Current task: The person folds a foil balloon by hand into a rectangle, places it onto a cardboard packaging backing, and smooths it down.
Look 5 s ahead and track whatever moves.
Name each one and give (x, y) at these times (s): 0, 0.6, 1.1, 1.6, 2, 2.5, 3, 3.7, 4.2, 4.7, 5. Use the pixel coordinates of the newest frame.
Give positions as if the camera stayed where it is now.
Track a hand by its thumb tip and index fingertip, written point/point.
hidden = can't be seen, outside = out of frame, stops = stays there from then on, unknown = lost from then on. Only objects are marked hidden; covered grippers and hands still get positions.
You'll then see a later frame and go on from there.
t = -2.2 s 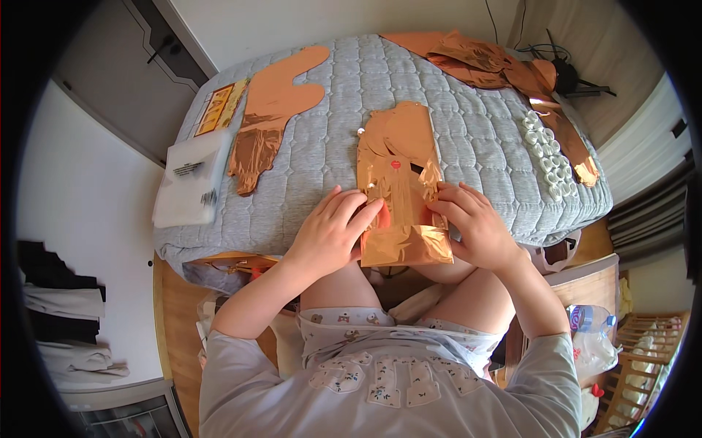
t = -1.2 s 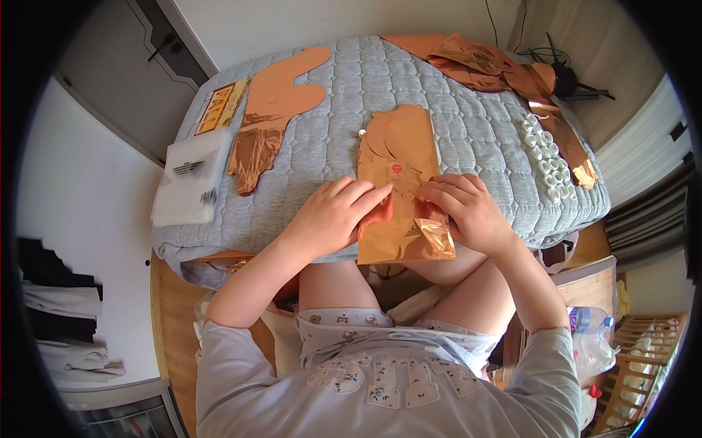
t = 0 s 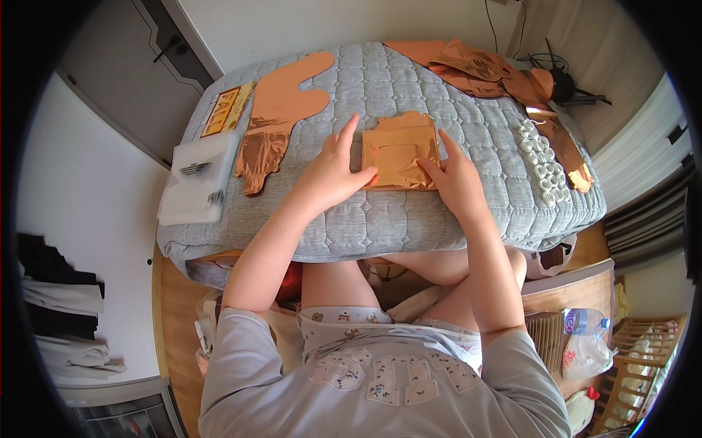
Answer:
rose-gold foil balloon with printed face: (401, 154) (405, 156) (407, 160) (410, 156) (407, 158) (402, 161) (400, 160) (402, 160) (394, 208) (398, 197) (392, 183)
left hand: (377, 171)/(351, 117) (407, 184)/(406, 141) (407, 193)/(408, 143) unknown
right hand: (424, 163)/(443, 134) (438, 176)/(454, 139) (443, 191)/(450, 153) (434, 182)/(428, 153) (427, 193)/(426, 139) (432, 200)/(428, 140) (440, 205)/(427, 139) (439, 203)/(428, 131) (439, 244)/(429, 176) (441, 215)/(444, 204) (429, 183)/(435, 195)

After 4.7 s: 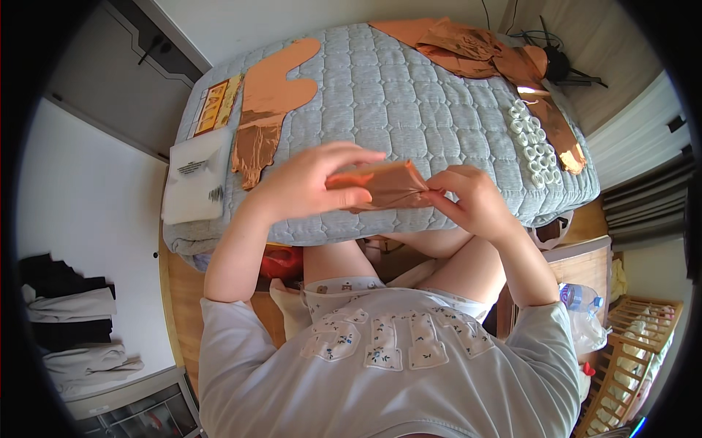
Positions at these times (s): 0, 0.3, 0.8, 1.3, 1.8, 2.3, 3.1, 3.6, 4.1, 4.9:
rose-gold foil balloon with printed face: (384, 186) (380, 169) (384, 174) (386, 172) (381, 171) stops
left hand: (365, 198)/(380, 161) (371, 135)/(364, 131) (382, 159)/(399, 128) (383, 161)/(397, 121) (373, 151)/(392, 114) (374, 152)/(395, 116) (381, 153)/(397, 117) (385, 162)/(396, 119) (385, 171)/(403, 136) (384, 163)/(398, 122)
right hand: (427, 200)/(429, 190) (415, 169)/(422, 179) (411, 160)/(415, 172) (416, 145)/(405, 130) (407, 142)/(395, 132) (409, 148)/(401, 140) (412, 154)/(402, 146) (411, 160)/(404, 154) (409, 181)/(402, 171) (399, 162)/(402, 154)

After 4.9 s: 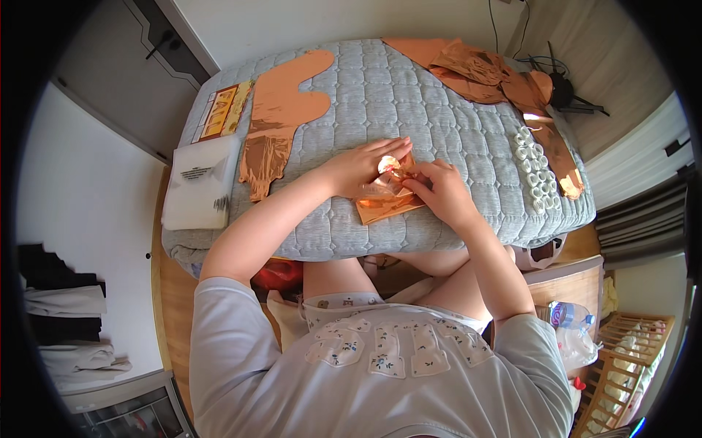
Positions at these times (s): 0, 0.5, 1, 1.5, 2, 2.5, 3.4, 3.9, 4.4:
left hand: (393, 184)/(410, 145) (382, 187)/(401, 165) (386, 200)/(380, 170) (388, 199)/(382, 169) (394, 195)/(409, 168) (390, 195)/(404, 166) (356, 229)/(381, 177) (357, 229)/(382, 177) (378, 249)/(392, 214)
right hand: (409, 184)/(412, 176) (407, 176)/(411, 167) (412, 198)/(408, 186) (411, 202)/(412, 193) (406, 222)/(404, 189) (409, 225)/(403, 218) (405, 213)/(402, 210) (397, 202)/(391, 195) (397, 198)/(394, 189)

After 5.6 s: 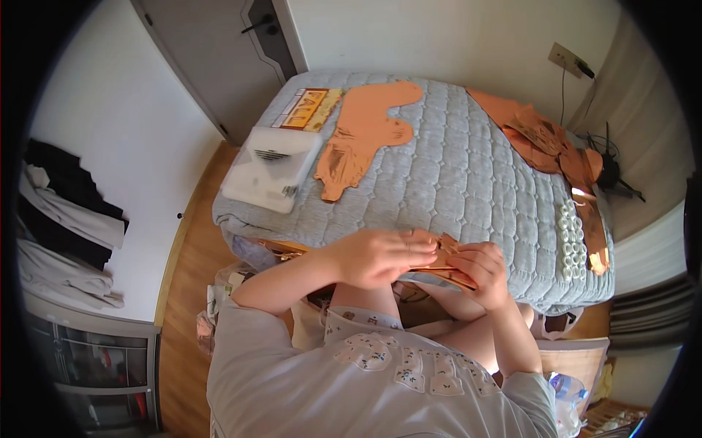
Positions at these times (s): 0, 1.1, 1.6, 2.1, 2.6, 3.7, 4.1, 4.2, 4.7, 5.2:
rose-gold foil balloon with printed face: (442, 261) (612, 210) (563, 163) (554, 159) (485, 173) (491, 226) (479, 226) (480, 226) (475, 225) (472, 226)
cardboard backing card with printed front: (309, 109) (319, 107) (358, 114) (466, 214) (472, 224) stops
left hand: (398, 257)/(426, 245) (313, 91)/(306, 92) (305, 123)/(301, 109) (431, 226)/(434, 195) (445, 251)/(443, 216) (447, 253)/(442, 218) (460, 231)/(452, 201) (472, 232)/(468, 195) (473, 237)/(476, 198) (453, 253)/(478, 218)
right hand: (453, 273)/(455, 260) (616, 224)/(612, 211) (575, 171)/(572, 172) (573, 168)/(558, 160) (510, 182)/(494, 178) (501, 219)/(499, 216) (487, 221)/(487, 215) (488, 221)/(487, 213) (481, 234)/(490, 206) (474, 255)/(491, 205)

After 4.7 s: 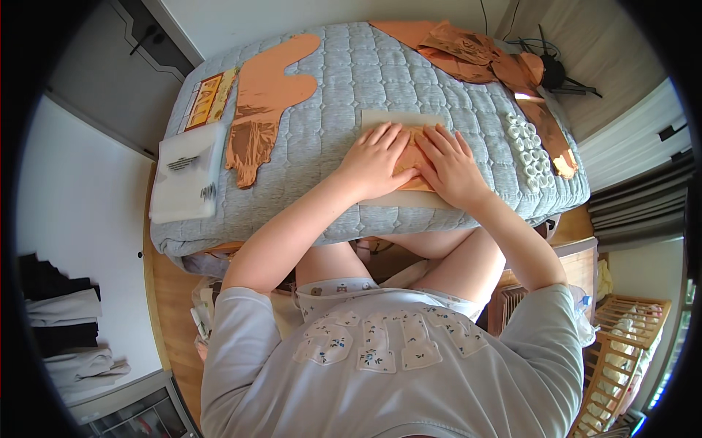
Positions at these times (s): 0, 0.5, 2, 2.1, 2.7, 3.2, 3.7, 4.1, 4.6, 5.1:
clear plastic packaging bag: (186, 173) (186, 173) (186, 173) (186, 173) (184, 174) (295, 150) (307, 171) (298, 183) (297, 178) (308, 180)
left hand: (413, 173)/(403, 130) (396, 196)/(412, 151) (357, 199)/(347, 128) (315, 178)/(294, 129) (178, 189)/(170, 190) (317, 166)/(305, 155) (353, 185)/(351, 156) (348, 176)/(331, 145) (354, 182)/(341, 148) (353, 163)/(338, 135)
right hand: (420, 167)/(421, 134) (420, 191)/(423, 132) (375, 179)/(390, 132) (376, 179)/(392, 133) unknown

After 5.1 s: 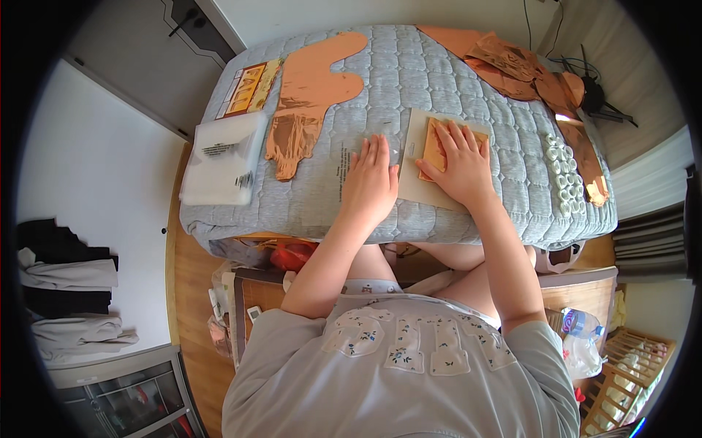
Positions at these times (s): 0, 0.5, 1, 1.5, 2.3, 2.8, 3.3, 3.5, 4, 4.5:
rose-gold foil balloon with printed face: (454, 153) (454, 153) (454, 153) (454, 153) (461, 159) (464, 160) (453, 156) (443, 154) (435, 153) (431, 158)
cardboard backing card with printed front: (445, 159) (445, 159) (445, 159) (445, 159) (450, 161) (451, 163) (437, 161) (427, 160) stops
clear plastic packaging bag: (351, 180) (364, 169) (365, 169) (358, 170) (371, 165) (375, 162) (383, 156) (380, 159) stops
left hand: (395, 166)/(383, 137) (403, 151)/(389, 128) (400, 151)/(395, 131) (393, 164)/(385, 141) (413, 149)/(395, 124) (410, 145)/(398, 121) (415, 143)/(405, 123) (422, 154)/(408, 128) (418, 151)/(407, 126) (418, 159)/(415, 130)
right hand: (421, 164)/(443, 126) (421, 166)/(443, 128) (422, 163)/(442, 128) (422, 163)/(442, 128) (434, 161)/(441, 132) (433, 162)/(442, 132) (422, 148)/(433, 122) (419, 140)/(434, 113) (430, 157)/(434, 134) (431, 163)/(435, 137)

